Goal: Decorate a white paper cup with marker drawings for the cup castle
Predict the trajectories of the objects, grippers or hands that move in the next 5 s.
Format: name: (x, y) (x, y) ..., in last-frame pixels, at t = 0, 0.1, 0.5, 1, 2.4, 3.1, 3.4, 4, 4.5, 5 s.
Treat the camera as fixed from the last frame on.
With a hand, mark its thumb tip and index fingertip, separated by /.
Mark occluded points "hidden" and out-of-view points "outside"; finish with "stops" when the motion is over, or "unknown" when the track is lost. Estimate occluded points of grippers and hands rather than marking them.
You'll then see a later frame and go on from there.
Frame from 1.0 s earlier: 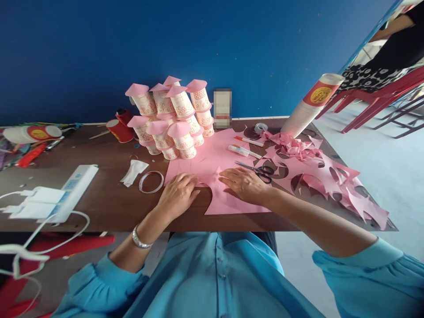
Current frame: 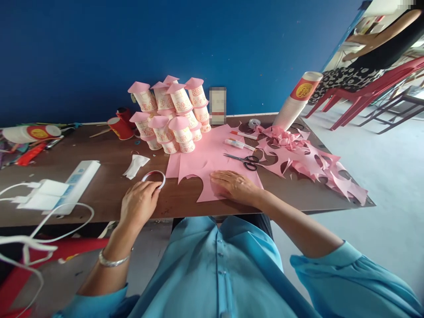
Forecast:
thin tape ring: (154, 180) (156, 181) (214, 175) (215, 179) stops
white marker pen: (244, 145) (244, 145) (244, 145) (244, 145) (242, 144) (236, 145) (232, 145) (233, 148) (250, 138) (243, 142)
small orange marker cap: hidden hidden hidden hidden hidden hidden (218, 145) (218, 154) (215, 157) (214, 156)
left hand: (157, 188)/(160, 183) (157, 189)/(161, 187) (206, 184)/(212, 188) (195, 171)/(198, 169) (193, 168)/(196, 165) (220, 157)/(223, 158) (217, 152)/(214, 144) (220, 156)/(220, 156) (211, 153)/(218, 151) (220, 189)/(231, 181)
right hand: (217, 192)/(208, 179) (219, 191)/(210, 180) (236, 161)/(229, 156) (221, 168)/(216, 162) (241, 147)/(237, 144) (250, 145)/(247, 146) (239, 146)/(237, 147) (240, 141)/(239, 146) (252, 133)/(257, 137) (246, 138)/(250, 141)

